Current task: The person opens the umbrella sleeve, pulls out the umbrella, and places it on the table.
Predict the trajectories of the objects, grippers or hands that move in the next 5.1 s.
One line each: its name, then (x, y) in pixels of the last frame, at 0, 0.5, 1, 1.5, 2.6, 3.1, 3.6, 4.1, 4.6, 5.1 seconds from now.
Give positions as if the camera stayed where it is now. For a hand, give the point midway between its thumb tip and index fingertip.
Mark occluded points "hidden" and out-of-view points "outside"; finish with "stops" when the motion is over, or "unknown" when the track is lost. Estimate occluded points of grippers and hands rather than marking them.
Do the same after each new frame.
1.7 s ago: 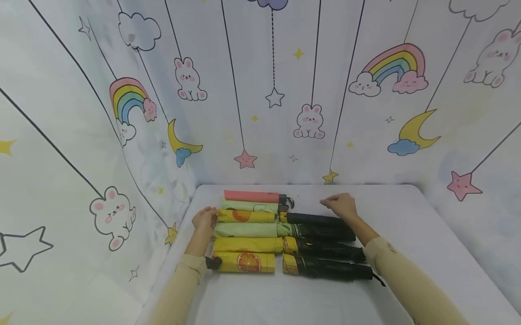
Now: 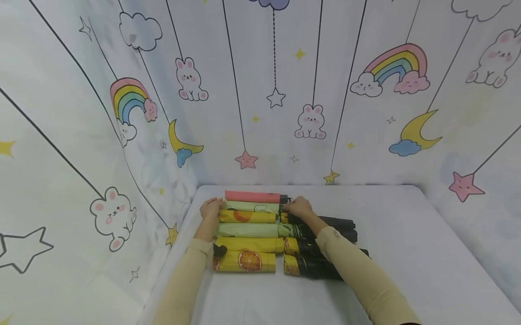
right hand: (288, 212) (290, 212) (287, 207) (287, 208) (284, 199) (285, 197) (285, 196) (288, 195) (292, 195) (293, 195)

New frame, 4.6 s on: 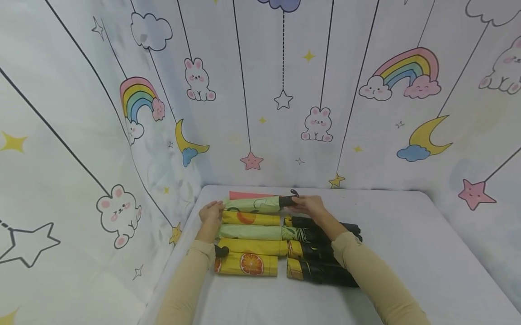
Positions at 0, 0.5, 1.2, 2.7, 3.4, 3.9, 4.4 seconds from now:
black folded umbrella with green trim: (286, 201) (287, 201) (290, 200) (295, 200) (298, 201) stops
right hand: (296, 198) (298, 198) (303, 197) (313, 195) (317, 196) (320, 197) (324, 198)

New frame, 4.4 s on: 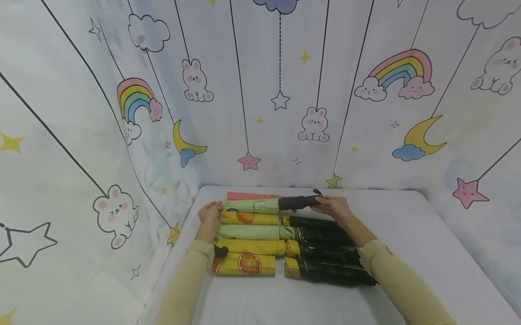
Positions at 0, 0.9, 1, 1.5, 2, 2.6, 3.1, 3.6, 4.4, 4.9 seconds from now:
black folded umbrella with green trim: (298, 202) (301, 202) (302, 202) (305, 203) (308, 204) (311, 207) (313, 209) (314, 212) stops
right hand: (321, 197) (326, 198) (327, 198) (331, 198) (337, 199) (342, 201) (346, 204) (348, 210) (349, 214) (337, 206)

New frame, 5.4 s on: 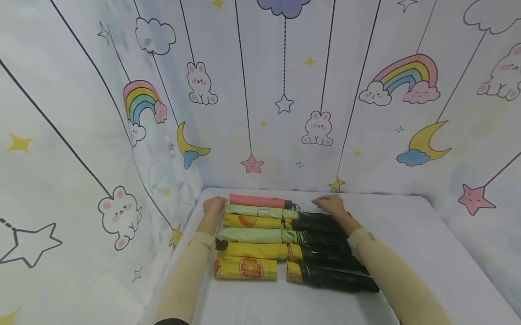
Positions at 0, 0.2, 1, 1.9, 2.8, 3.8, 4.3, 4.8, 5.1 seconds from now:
black folded umbrella with pink trim: (288, 204) (288, 204) (288, 204) (286, 201) (284, 197) (286, 194) stops
right hand: (317, 202) (309, 201) (294, 203) (290, 200) (288, 193) (292, 191) (295, 189) stops

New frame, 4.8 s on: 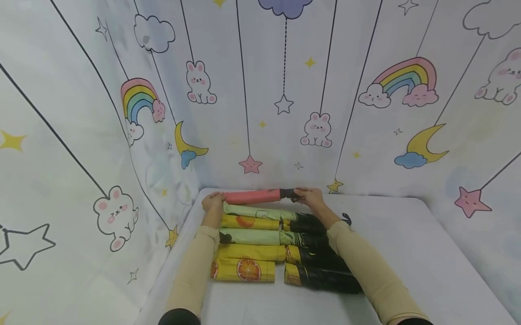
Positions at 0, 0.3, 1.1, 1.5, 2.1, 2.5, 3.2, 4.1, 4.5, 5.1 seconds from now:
black folded umbrella with pink trim: (287, 193) (288, 193) (289, 192) (290, 192) (290, 193) (291, 194) (295, 194) (298, 194) stops
right hand: (297, 190) (298, 189) (301, 189) (302, 189) (304, 190) (306, 189) (312, 189) (321, 189) (323, 189) (327, 189)

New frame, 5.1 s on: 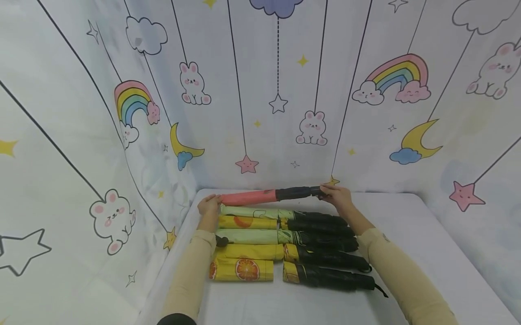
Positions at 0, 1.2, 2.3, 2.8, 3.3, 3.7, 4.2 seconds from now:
black folded umbrella with pink trim: (299, 192) (306, 193) (310, 197) (313, 200) (313, 204) (314, 208) (315, 209)
right hand: (324, 187) (337, 187) (347, 192) (350, 194) (349, 199) (350, 205) (348, 209)

